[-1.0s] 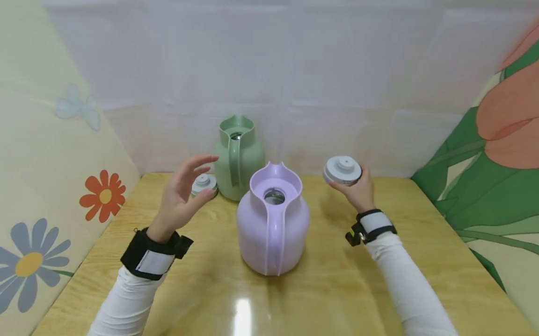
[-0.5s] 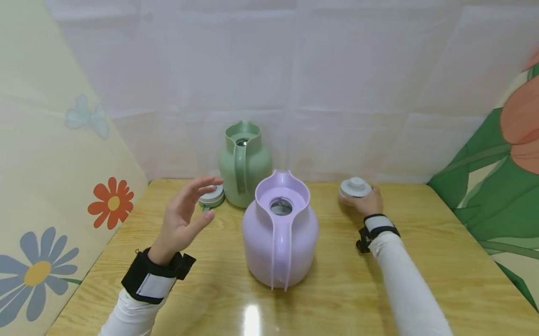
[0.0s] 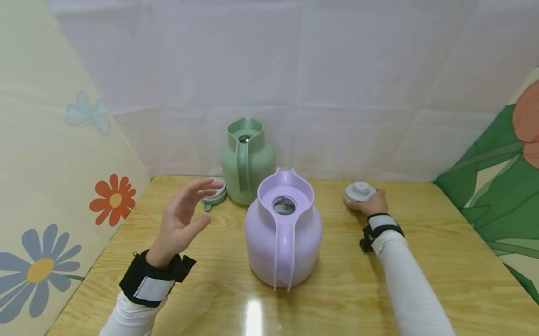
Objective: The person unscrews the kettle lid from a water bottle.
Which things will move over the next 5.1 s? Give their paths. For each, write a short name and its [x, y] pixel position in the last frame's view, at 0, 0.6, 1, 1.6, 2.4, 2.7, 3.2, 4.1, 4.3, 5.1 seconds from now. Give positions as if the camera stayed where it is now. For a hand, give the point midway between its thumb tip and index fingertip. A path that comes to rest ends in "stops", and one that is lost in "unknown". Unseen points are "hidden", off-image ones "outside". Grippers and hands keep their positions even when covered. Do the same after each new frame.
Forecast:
purple thermos kettle: [284, 230] [284, 230] [284, 230] [284, 230] [284, 230] [281, 230] [281, 229] [290, 217] [292, 212] [301, 191]
left hand: [225, 197] [218, 199] [220, 206] [219, 214] [224, 229] [228, 238] [229, 245] [232, 247] stops
right hand: [375, 196] [375, 192] [381, 174] [353, 185] [291, 270] [277, 276] [279, 278] [290, 256] [293, 250] [306, 217]

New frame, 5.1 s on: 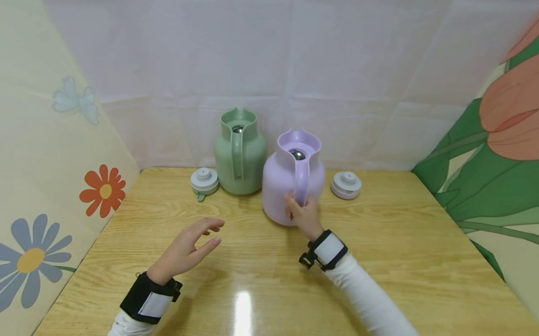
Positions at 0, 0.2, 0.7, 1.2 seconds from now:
purple thermos kettle: [293, 179] [295, 175] [298, 164] [301, 156]
right hand: [299, 202] [301, 196] [304, 182] [307, 172]

